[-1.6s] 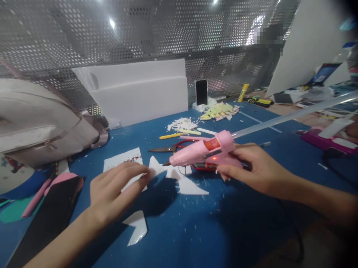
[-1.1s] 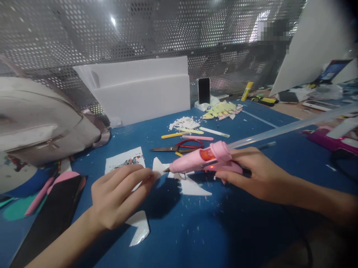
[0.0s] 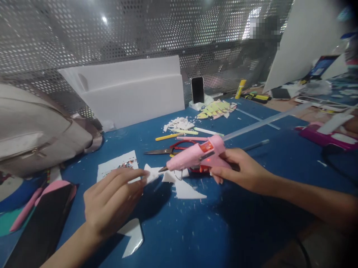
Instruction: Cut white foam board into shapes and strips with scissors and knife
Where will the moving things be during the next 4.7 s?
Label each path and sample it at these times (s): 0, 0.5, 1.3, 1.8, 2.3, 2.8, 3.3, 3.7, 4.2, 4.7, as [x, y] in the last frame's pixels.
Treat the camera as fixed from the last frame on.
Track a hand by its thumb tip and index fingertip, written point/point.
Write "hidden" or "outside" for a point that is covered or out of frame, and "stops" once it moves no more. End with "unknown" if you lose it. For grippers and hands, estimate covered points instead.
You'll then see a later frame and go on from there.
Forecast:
pink hot glue gun: [202, 154] [208, 132] [207, 130] [206, 130] [206, 130] [204, 139] [198, 162] [194, 167] [191, 171] [192, 172]
small triangular white foam piece: [151, 173] [149, 173] [152, 172] [155, 175] [159, 178] [163, 181] [154, 180] [156, 180] [158, 182] [159, 181]
left hand: [141, 183]/[146, 188] [154, 173]/[153, 166] [155, 172]/[152, 171] unknown
right hand: [209, 168]/[215, 176] [212, 141]/[215, 150] [211, 139]/[212, 149] [210, 140]/[210, 148] [211, 140]/[214, 149] [209, 152]/[215, 159] [204, 171]/[207, 176] [202, 179]/[199, 178] [201, 183]/[202, 182] [203, 182]/[198, 178]

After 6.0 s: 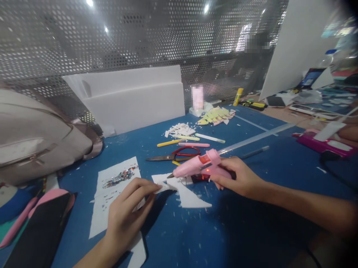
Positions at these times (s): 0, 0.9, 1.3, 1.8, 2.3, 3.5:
pink hot glue gun: [201, 165] [206, 148] [206, 149] [201, 168] [199, 177] [201, 183]
small triangular white foam piece: [163, 187] [150, 179] [151, 180] [160, 188] [161, 192] [161, 192]
left hand: [151, 192]/[160, 191] [148, 179]/[151, 179] [149, 179]/[149, 179] [151, 191]/[155, 196] [152, 195]/[156, 205] [155, 196]/[159, 206]
right hand: [209, 176]/[217, 183] [213, 157]/[219, 167] [213, 158]/[219, 169] [212, 178]/[217, 184] [212, 189]/[214, 190] [215, 194]/[215, 191]

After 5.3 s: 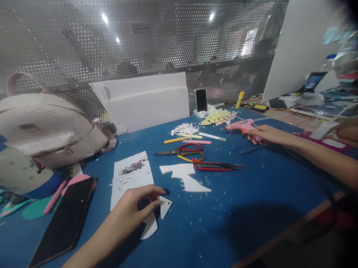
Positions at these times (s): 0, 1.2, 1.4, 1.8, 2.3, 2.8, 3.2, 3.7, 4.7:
pink hot glue gun: [244, 127] [239, 133] stops
small triangular white foam piece: [166, 206] [166, 206] [166, 206] [151, 208] [150, 211] [148, 215] stops
rounded white foam piece with a notch: [150, 226] [150, 210] [152, 216] [133, 233] [144, 238] [214, 186] [228, 179] stops
red utility knife: [216, 166] [216, 166] [216, 166] [216, 166] [216, 166] [216, 166] [216, 166] [215, 165] [238, 140]
left hand: [159, 198]/[166, 196] [142, 217]/[151, 184] [146, 221]/[149, 183] [121, 236]/[127, 201] [128, 243]/[147, 217] [141, 220]/[157, 193] [140, 215]/[161, 203] [162, 184]/[172, 169] [162, 183]/[168, 170]
right hand: [248, 129]/[250, 139] [224, 152]/[224, 150] [194, 200]/[183, 187] [150, 223]/[155, 203] [152, 230]/[142, 212] [224, 188]/[216, 184] [235, 183]/[233, 182] [223, 170]/[219, 164] [226, 157]/[214, 149]

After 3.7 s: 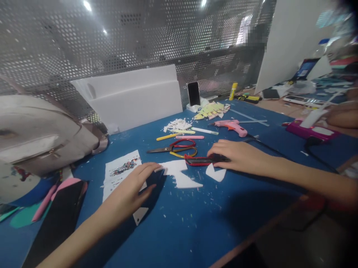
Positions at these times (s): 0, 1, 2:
large jagged white foam board scrap: [179, 173] [171, 177] [172, 213]
red utility knife: [205, 160] [221, 135] [242, 170]
left hand: [153, 183]/[163, 167] [153, 182]/[159, 168] [152, 185]/[167, 173]
right hand: [215, 164]/[211, 159] [213, 153]/[202, 144] [209, 172]/[208, 173]

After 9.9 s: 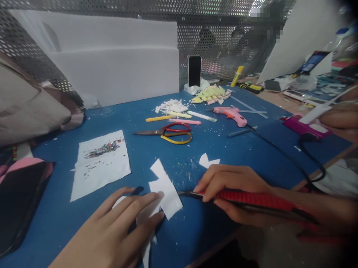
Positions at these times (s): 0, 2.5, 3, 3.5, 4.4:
large jagged white foam board scrap: [162, 197] [170, 199] stops
red utility knife: [257, 203] [180, 195] [181, 195] [190, 206] hidden
left hand: [141, 225]/[163, 215] [151, 224]/[169, 215] [153, 232]/[167, 216] [158, 232]/[168, 213] [156, 243]/[166, 213]
right hand: [216, 203]/[206, 204] [198, 212]/[189, 215] [198, 212]/[195, 219] [215, 233]/[209, 239] unknown

